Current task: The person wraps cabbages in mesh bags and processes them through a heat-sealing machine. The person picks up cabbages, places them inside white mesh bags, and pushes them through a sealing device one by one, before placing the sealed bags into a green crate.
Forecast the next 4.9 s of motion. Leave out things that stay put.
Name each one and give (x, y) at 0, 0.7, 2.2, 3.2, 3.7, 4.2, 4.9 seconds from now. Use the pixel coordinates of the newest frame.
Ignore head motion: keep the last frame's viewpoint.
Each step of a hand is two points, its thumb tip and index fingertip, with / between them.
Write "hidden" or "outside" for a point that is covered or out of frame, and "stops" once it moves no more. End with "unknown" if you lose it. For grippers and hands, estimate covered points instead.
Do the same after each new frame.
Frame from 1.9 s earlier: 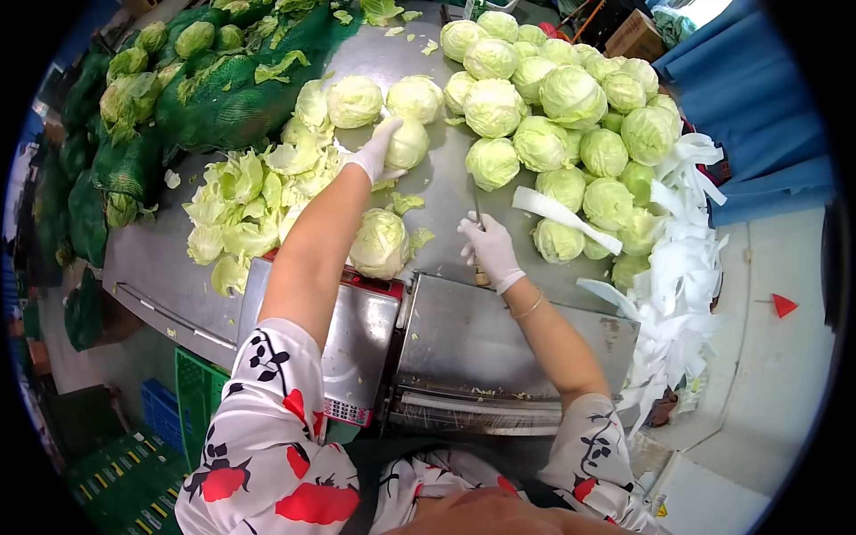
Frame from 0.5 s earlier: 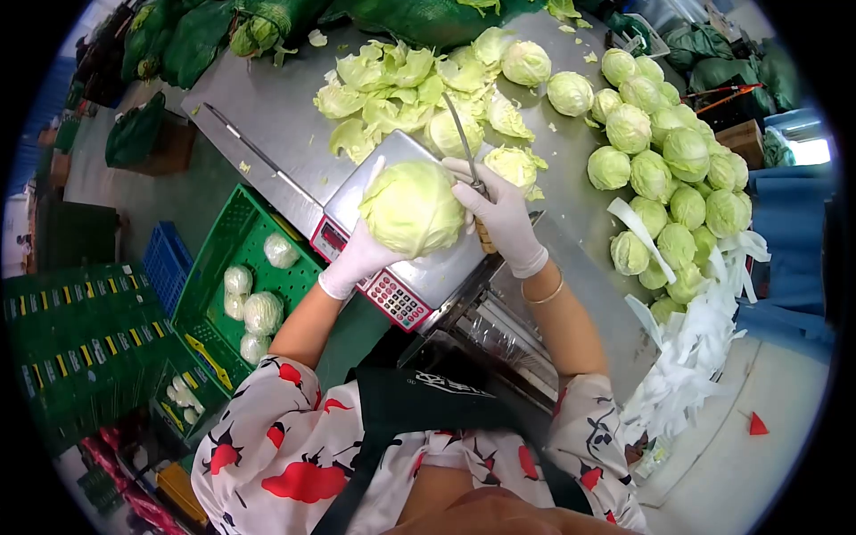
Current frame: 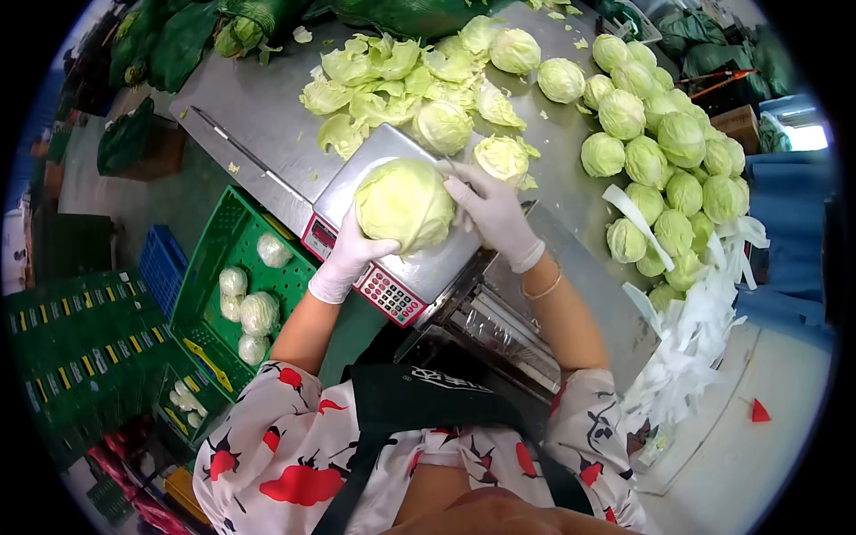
pale green cabbage: (403, 206) (400, 202) (391, 215) (391, 215) (391, 215) (460, 311) (590, 335)
wooden-handled knife: (507, 187) (539, 203) (486, 278) (486, 278) hidden hidden hidden
white mesh bag: (638, 225) (638, 225) (468, 327) (445, 342) (408, 211) (469, 285) (597, 320)
left hand: (405, 250)/(384, 172) (412, 234)/(363, 176) (455, 375)/(476, 366) (412, 358)/(435, 347) (351, 225)/(353, 207) (436, 272)/(464, 267) (592, 292)/(607, 281)
right hand: (459, 179)/(454, 163) (557, 203)/(560, 202) (522, 307)/(517, 287) (492, 340)/(468, 329) (434, 184)/(450, 182) (489, 257)/(475, 253) (616, 349)/(619, 329)

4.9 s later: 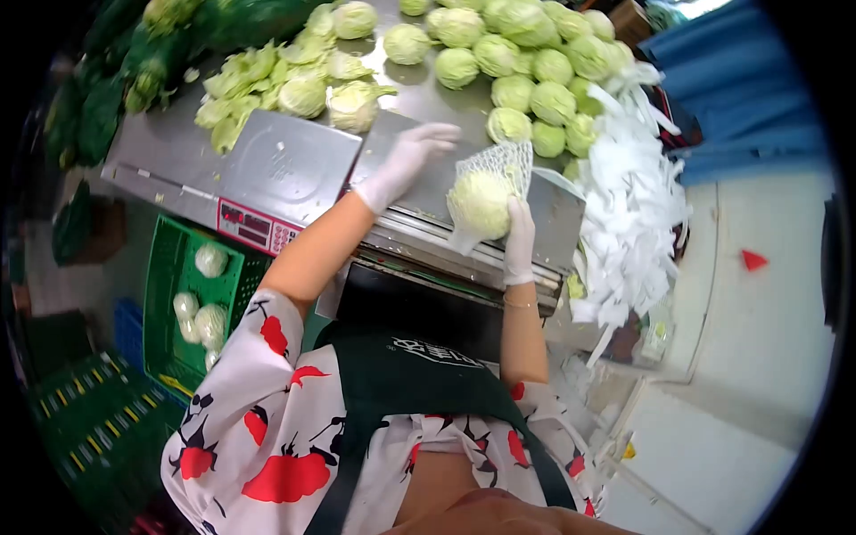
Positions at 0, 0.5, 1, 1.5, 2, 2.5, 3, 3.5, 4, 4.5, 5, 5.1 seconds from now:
pale green cabbage: (481, 205) (477, 201) (477, 195) (419, 322) (405, 317) (386, 348) (377, 326) (197, 304) (206, 303) (216, 302) (225, 301) (225, 301)
pale green cabbage: (353, 106) (353, 106) (353, 106) (353, 106) (353, 106) (353, 106) (353, 106) (353, 106) (366, 105) (331, 115) (291, 153) (386, 66)
white mesh bag: (487, 191) (481, 189) (479, 184) (419, 322) (405, 317) (386, 348) (378, 326) (197, 304) (206, 303) (216, 302) (225, 301) (225, 301)
white mesh bag: hidden hidden hidden hidden hidden hidden hidden hidden (705, 177) (575, 179) (355, 278) (345, 279)
left hand: (439, 147)/(454, 135) (378, 227)/(378, 200) (463, 219)/(475, 139) (414, 307)/(418, 320) (354, 313)/(362, 299) (369, 342)/(368, 335) (392, 275)/(428, 294) (186, 265)/(183, 262) (361, 126)/(366, 71) (300, 85)/(327, 89) (275, 154)/(258, 126) (300, 192)/(289, 148)
right hand: (507, 200)/(510, 187) (507, 276)/(521, 268) (486, 226)/(521, 161) (457, 299)/(421, 305) (471, 349)/(462, 357) (386, 341)/(375, 328) (518, 237)/(525, 235) (621, 146)/(621, 137) (741, 182)/(751, 188) (562, 150)/(559, 144) (327, 215)/(324, 209) (329, 206)/(329, 199)

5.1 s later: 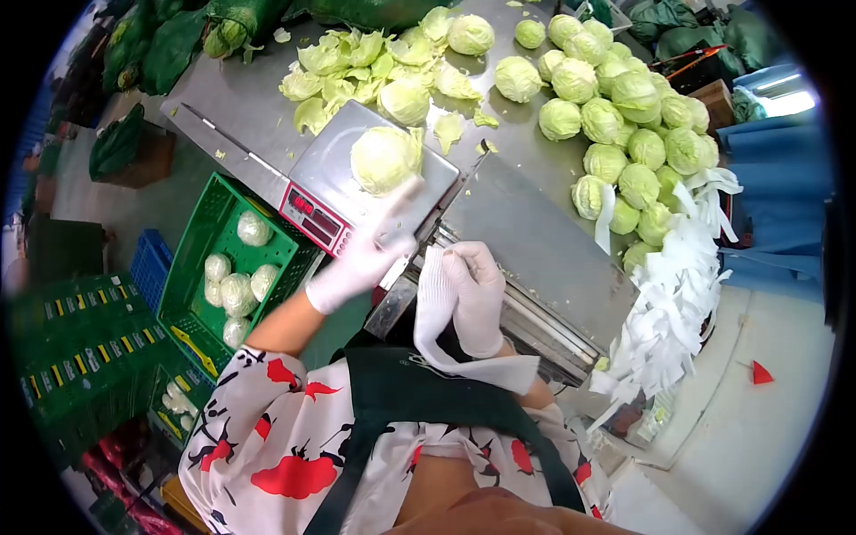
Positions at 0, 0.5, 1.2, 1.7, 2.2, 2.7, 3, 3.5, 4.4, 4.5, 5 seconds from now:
pale green cabbage: (384, 159) (384, 159) (384, 159) (384, 159) (384, 159) (533, 77) (544, 136) (572, 273) (551, 268) stops
white mesh bag: (439, 341) (433, 328) (409, 273) (499, 212) (512, 120) (509, 116) (517, 171) (553, 253) stops
left hand: (412, 237)/(406, 180) (435, 262)/(442, 250) (433, 184)/(448, 182) (472, 187)/(478, 199) (488, 85)/(482, 93) (497, 77)/(507, 92) (499, 127)/(534, 137) (572, 228)/(591, 221) (447, 272)/(450, 235) (441, 263)/(444, 231) (447, 268)/(453, 246)
right hand: (440, 263)/(441, 255) (456, 234)/(461, 226) (485, 203)/(482, 191) (567, 169)/(540, 149) (544, 125)/(551, 136) (544, 112)/(542, 115) (575, 135)/(563, 122) (587, 263)/(596, 246) (562, 346)/(572, 338) (568, 349)/(571, 339) (569, 368)/(566, 360)

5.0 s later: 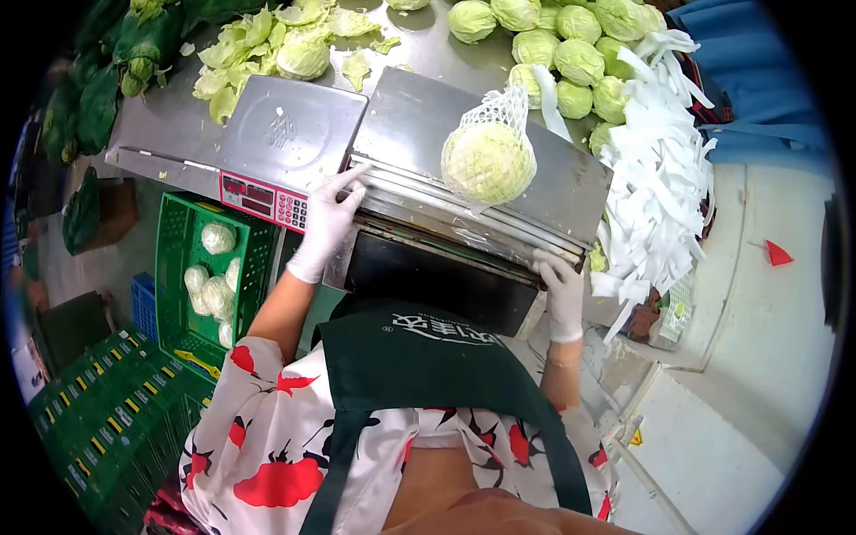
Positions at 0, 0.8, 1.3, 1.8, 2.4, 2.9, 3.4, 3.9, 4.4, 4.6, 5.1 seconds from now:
pale green cabbage: (488, 163) (450, 279) (435, 295) (433, 324) (399, 295) (208, 274) (201, 261) (195, 250) (189, 239) stops
pale green cabbage: (304, 55) (304, 55) (304, 55) (304, 55) (304, 55) (304, 55) (309, 52) (344, 47) (491, 161) (480, 157) (480, 157)
white mesh bag: (491, 150) (450, 279) (435, 295) (433, 324) (399, 295) (208, 274) (201, 261) (195, 250) (189, 239) stops
white mesh bag: (550, 102) (550, 102) (550, 102) (550, 102) (550, 102) (549, 91) (538, 83) (600, 168) (519, 282) (475, 287) (544, 191)
left hand: (362, 191)/(362, 166) (439, 261)/(441, 261) (366, 297)/(381, 282) (395, 332)/(394, 326) (380, 252)/(420, 268) (184, 224)/(176, 220) (306, 74)/(307, 26) (312, 22)/(341, 22) (503, 181)/(515, 103) (504, 207)/(522, 162) (450, 176)/(479, 174)
right hand: (542, 268)/(537, 260) (488, 263)/(468, 263) (483, 341)/(484, 340) (424, 325)/(424, 312) (542, 147)/(548, 143) (538, 68)/(548, 64) (527, 75)/(533, 66) (610, 82)/(595, 85) (547, 166)/(529, 167) (530, 172)/(534, 149) (522, 221)/(501, 201)

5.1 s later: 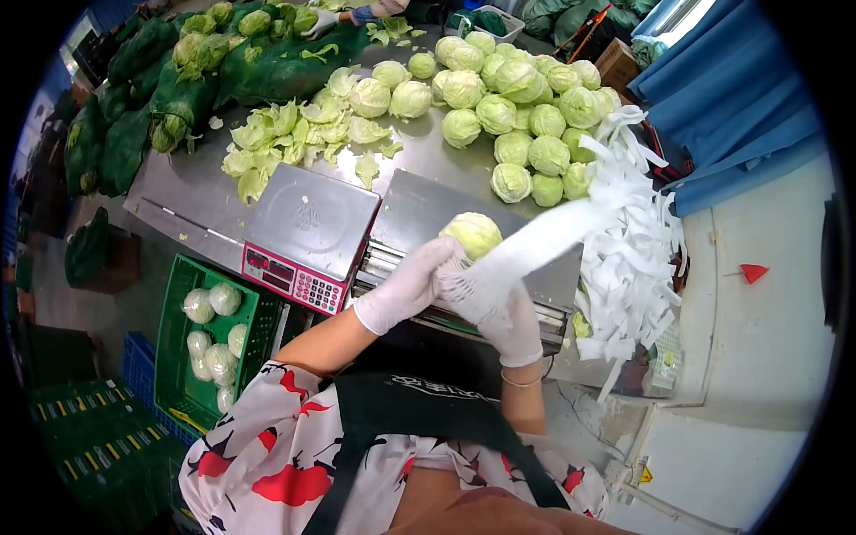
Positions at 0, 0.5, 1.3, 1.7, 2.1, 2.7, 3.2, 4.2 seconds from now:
pale green cabbage: (471, 238) (471, 238) (479, 243) (488, 215) (494, 246) (486, 246) (483, 240) (427, 388)
white mesh bag: (522, 254) (497, 305) (483, 230) (489, 216) (495, 236) (486, 239) (483, 240) (427, 388)
left hand: (455, 251)/(475, 250) (443, 274)/(465, 290) (455, 191)/(478, 202) (472, 186)/(487, 190) (413, 190)/(408, 171) (387, 292)/(401, 280) (473, 258)/(469, 225) (383, 374)/(387, 376)
right hand: (509, 282)/(492, 270) (514, 322)/(507, 307) (528, 206)/(505, 216) (542, 224)/(534, 212) (512, 262)/(527, 250) (533, 352)/(526, 347) (495, 261)/(498, 248) (474, 408)/(474, 410)

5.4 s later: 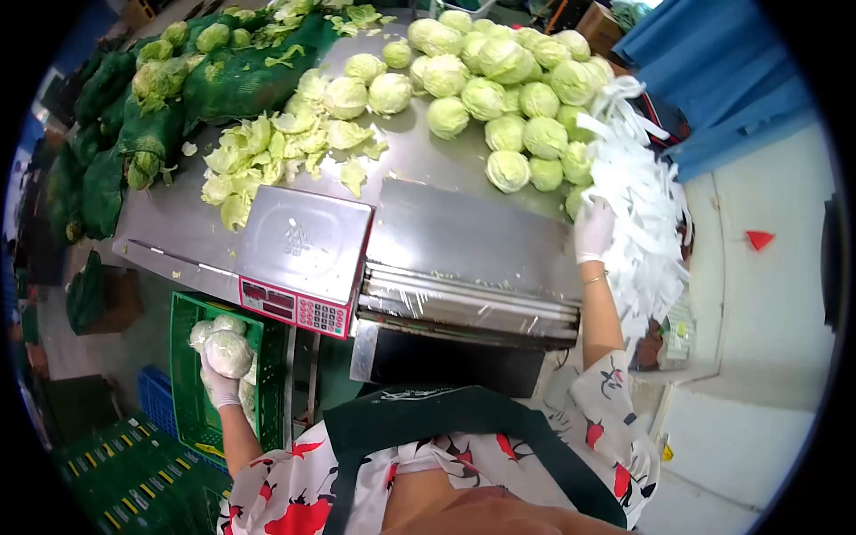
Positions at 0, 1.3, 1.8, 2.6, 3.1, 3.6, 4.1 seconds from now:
pale green cabbage: (345, 98) (310, 111) (293, 233) (294, 235) (287, 230) stops
white mesh bag: hidden (585, 168) (577, 229) (404, 319) (386, 277) (361, 224) (370, 250)
left hand: (204, 349)/(216, 335) (282, 104)/(310, 104) (256, 215)/(287, 210) (306, 252)/(273, 207) (295, 241)/(270, 199) (292, 238)/(277, 193) (293, 237)/(278, 194)
right hand: (581, 209)/(593, 199) (645, 176)/(650, 176) (501, 191)/(492, 197) (335, 243)/(342, 230) (294, 220)/(302, 208) (331, 147)/(335, 146) (296, 214)/(295, 207)

